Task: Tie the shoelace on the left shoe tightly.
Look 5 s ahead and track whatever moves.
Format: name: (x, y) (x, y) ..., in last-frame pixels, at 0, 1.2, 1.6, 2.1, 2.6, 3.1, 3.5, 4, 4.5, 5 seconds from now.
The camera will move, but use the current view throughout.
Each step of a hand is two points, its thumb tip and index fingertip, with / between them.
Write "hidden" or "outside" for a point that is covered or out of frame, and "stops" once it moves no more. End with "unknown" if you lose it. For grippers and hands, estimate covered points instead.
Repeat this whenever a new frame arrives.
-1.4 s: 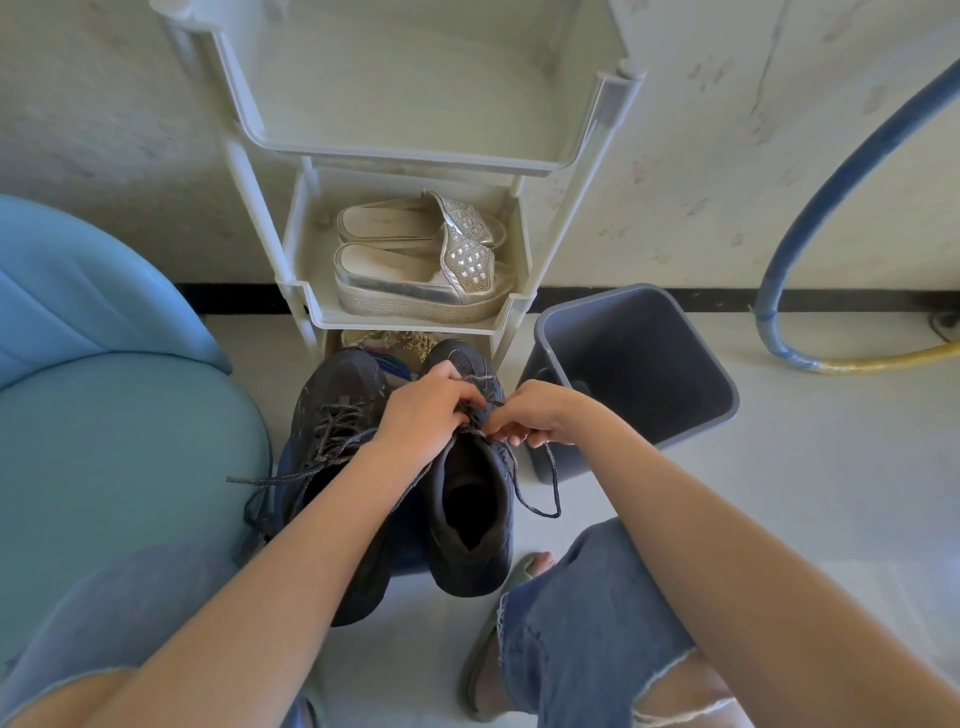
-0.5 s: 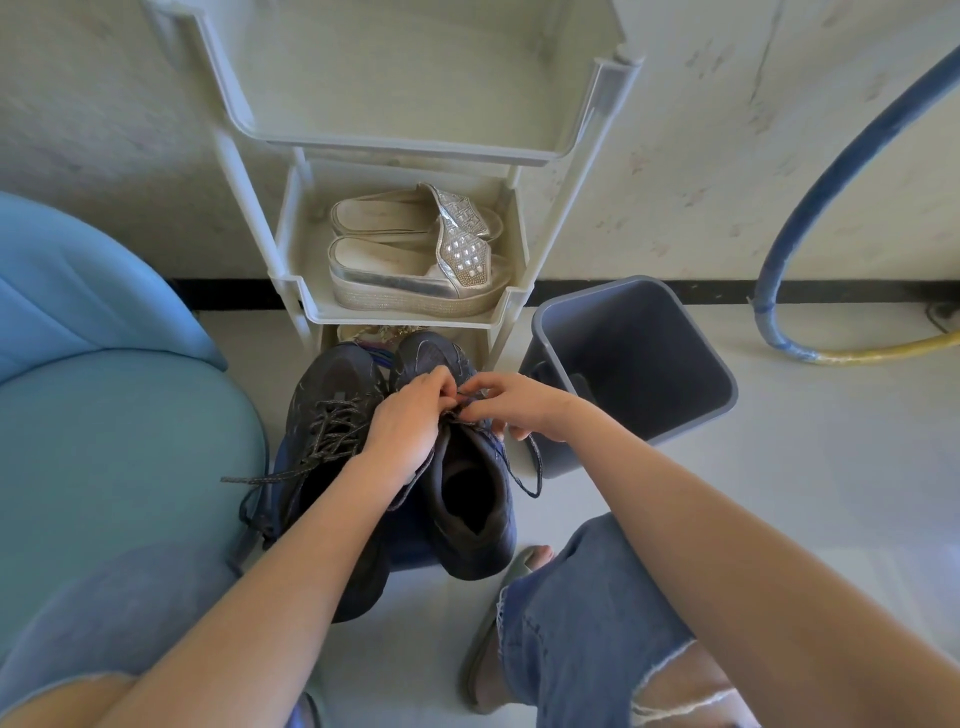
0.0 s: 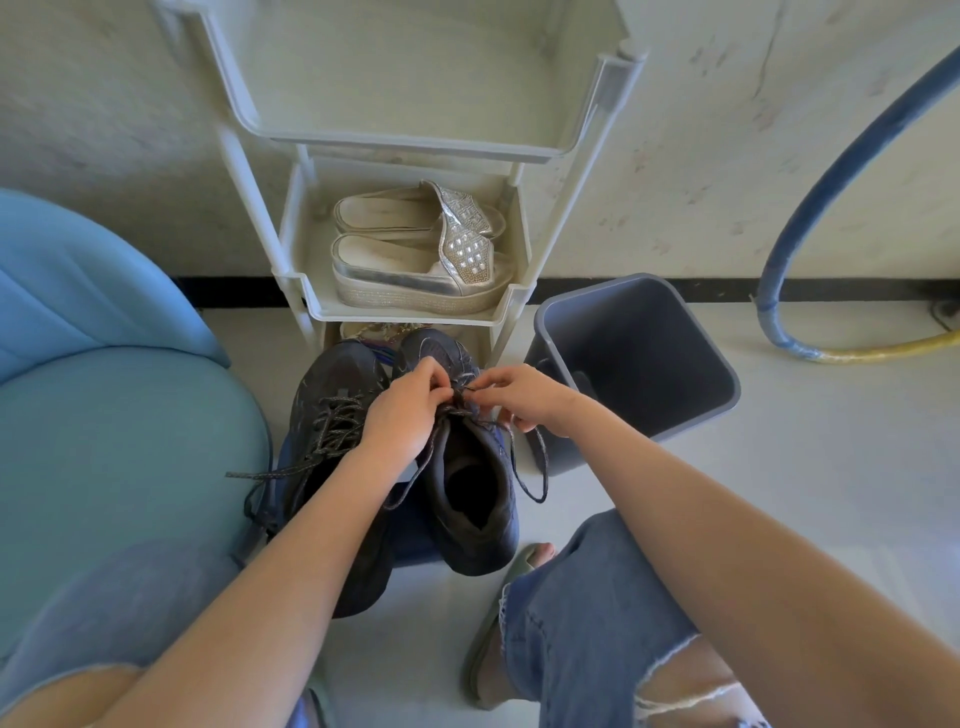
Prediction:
dark gray shoelace: (458, 404) (454, 399) (453, 400) (450, 403) (451, 405) (453, 402) (458, 407) (454, 400) (474, 316) (497, 318)
left hand: (447, 383)/(445, 388) (433, 404)/(442, 389) (463, 429)/(430, 390) (423, 418)/(410, 427) (418, 423)/(408, 435) (433, 405)/(409, 410) (413, 412)/(401, 422) (412, 317)/(419, 300) (469, 154)/(487, 141) (534, 125)/(552, 135)
right hand: (471, 398)/(467, 398) (473, 382)/(478, 397) (463, 407)/(478, 415) (471, 402)/(490, 407) (470, 407)/(491, 425) (468, 436)/(490, 441) (497, 435)/(515, 439) (500, 317)/(496, 355) (521, 60)/(481, 41) (534, 92)/(458, 107)

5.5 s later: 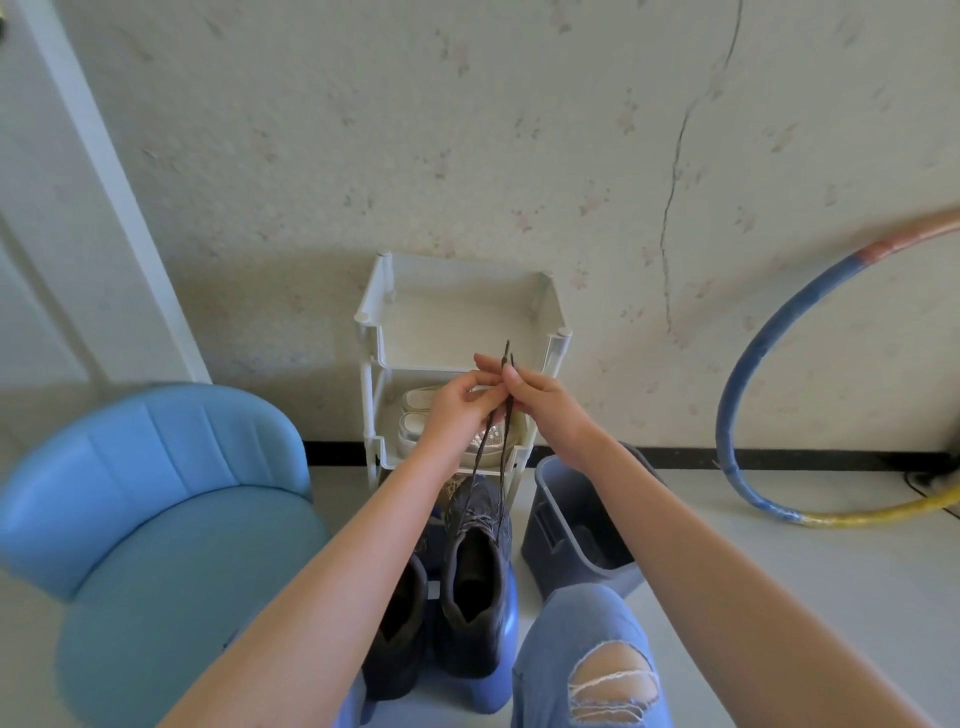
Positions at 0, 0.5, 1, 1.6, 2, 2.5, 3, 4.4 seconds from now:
dark gray shoelace: (492, 450) (493, 446) (492, 447) (490, 445) (487, 446) (486, 455) (479, 458) (474, 503)
left hand: (514, 377)/(514, 383) (511, 384)/(518, 379) (510, 374)/(513, 378) (502, 369)/(510, 367) (503, 370)/(512, 384) (508, 381)/(508, 405) (504, 377)/(509, 395) (317, 472)/(320, 484)
right hand: (502, 368)/(476, 360) (505, 363)/(474, 366) (500, 357)/(474, 349) (494, 359)/(471, 350) (493, 357)/(477, 342) (496, 357)/(480, 327) (512, 374)/(514, 395) (631, 482)/(629, 483)

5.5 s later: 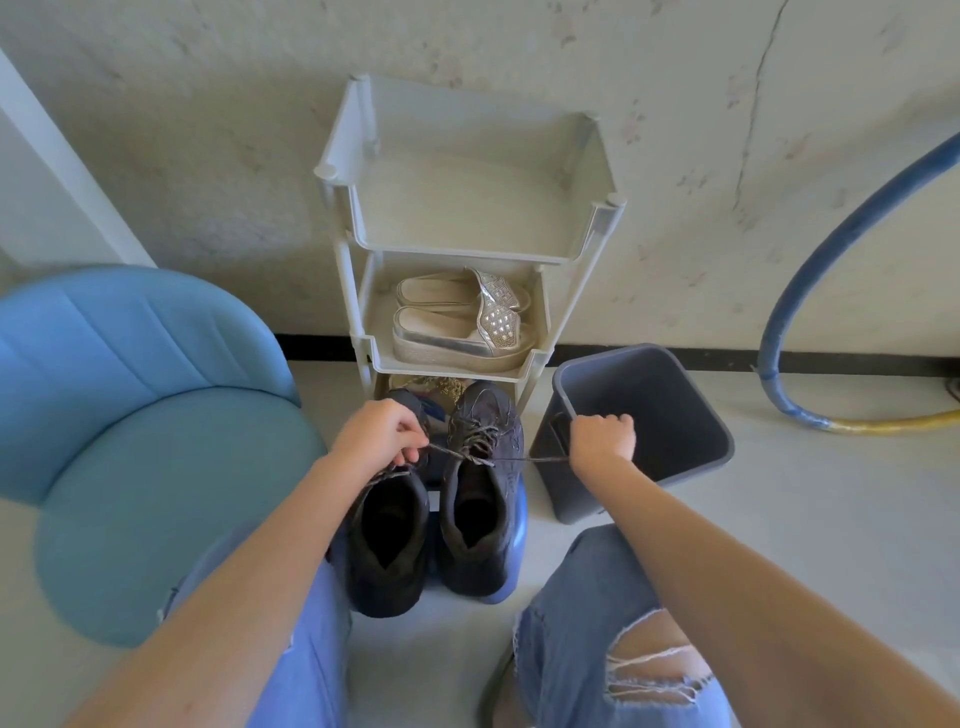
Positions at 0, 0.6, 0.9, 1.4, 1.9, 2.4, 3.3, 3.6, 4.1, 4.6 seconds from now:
left hand: (426, 439)/(424, 444) (449, 418)/(448, 444) (465, 420)/(484, 421) (507, 437)/(509, 442) (505, 441)/(512, 438) (492, 417)/(497, 438) (488, 425)/(494, 427) (489, 442)/(493, 435) (478, 436)/(481, 437) (476, 427)/(479, 421)
right hand: (586, 440)/(582, 432) (547, 445)/(541, 441) (511, 451)/(523, 453) (474, 419)/(485, 422) (473, 417)/(484, 420) (493, 431)/(493, 422) (488, 436)/(495, 433) (517, 462)/(497, 445) (497, 446)/(488, 442) (499, 441)/(494, 449)

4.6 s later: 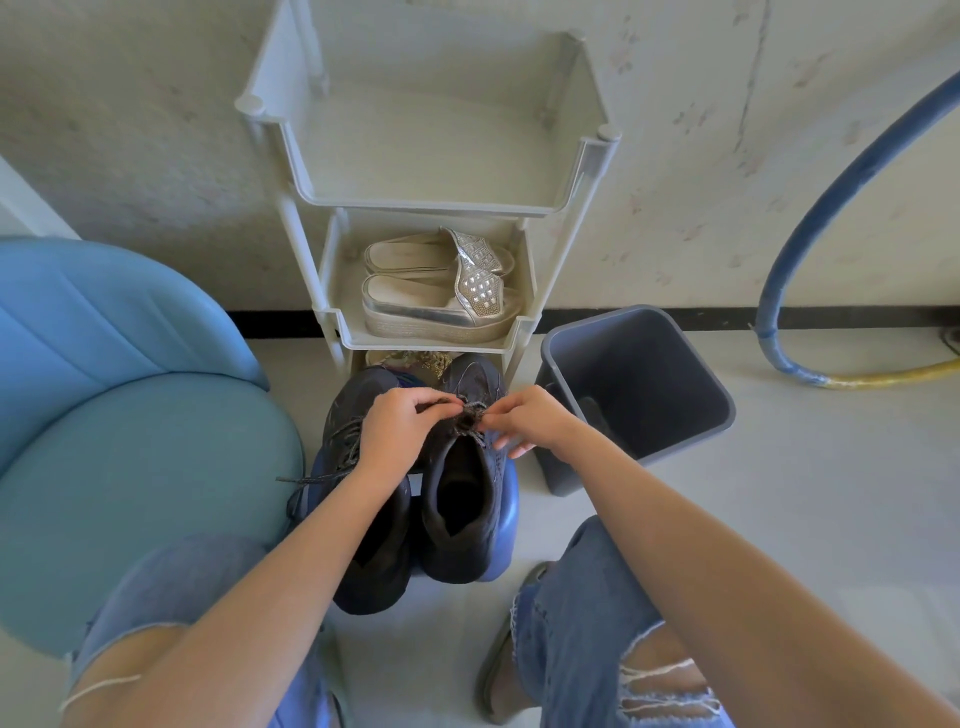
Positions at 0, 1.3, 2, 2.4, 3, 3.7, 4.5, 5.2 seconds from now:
dark gray sneaker: (463, 465) (463, 465) (463, 465) (463, 465) (450, 506) (448, 495) (442, 486) (455, 482)
dark gray sneaker: (357, 468) (357, 468) (357, 468) (357, 468) (334, 531) (319, 556) (309, 537) (323, 548)
dark gray shoelace: (471, 420) (467, 425) (463, 427) (449, 448) stops
left hand: (458, 406)/(461, 399) (407, 407)/(418, 395) (397, 401)/(409, 400) (437, 403)/(424, 408) (393, 517)/(385, 495) (361, 497)/(340, 510) (352, 493)/(343, 505) (335, 510)/(335, 460)
right hand: (484, 420)/(479, 428) (522, 435)/(510, 430) (495, 415)/(508, 441) (470, 473)/(495, 464) (469, 501)/(494, 508) (467, 499)/(506, 508) (403, 504)/(441, 520) (495, 523)/(492, 452)

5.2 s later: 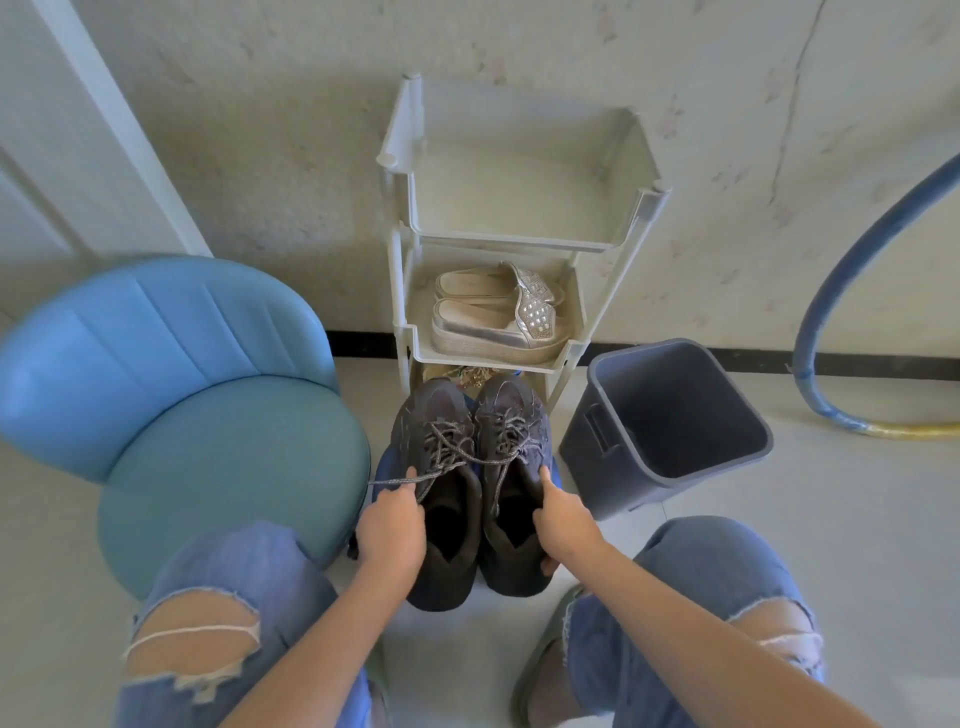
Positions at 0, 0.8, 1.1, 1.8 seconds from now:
dark gray sneaker: (514, 477) (627, 20) (595, 28) (572, 121)
dark gray sneaker: (439, 486) (497, 17) (490, 39) (476, 113)
left hand: (409, 494)/(408, 453) (444, 45)/outside (451, 69)/(452, 3) (441, 116)/(440, 64)
right hand: (548, 519)/(545, 456) (661, 109)/(680, 17) (619, 121)/(638, 22) (605, 172)/(604, 142)

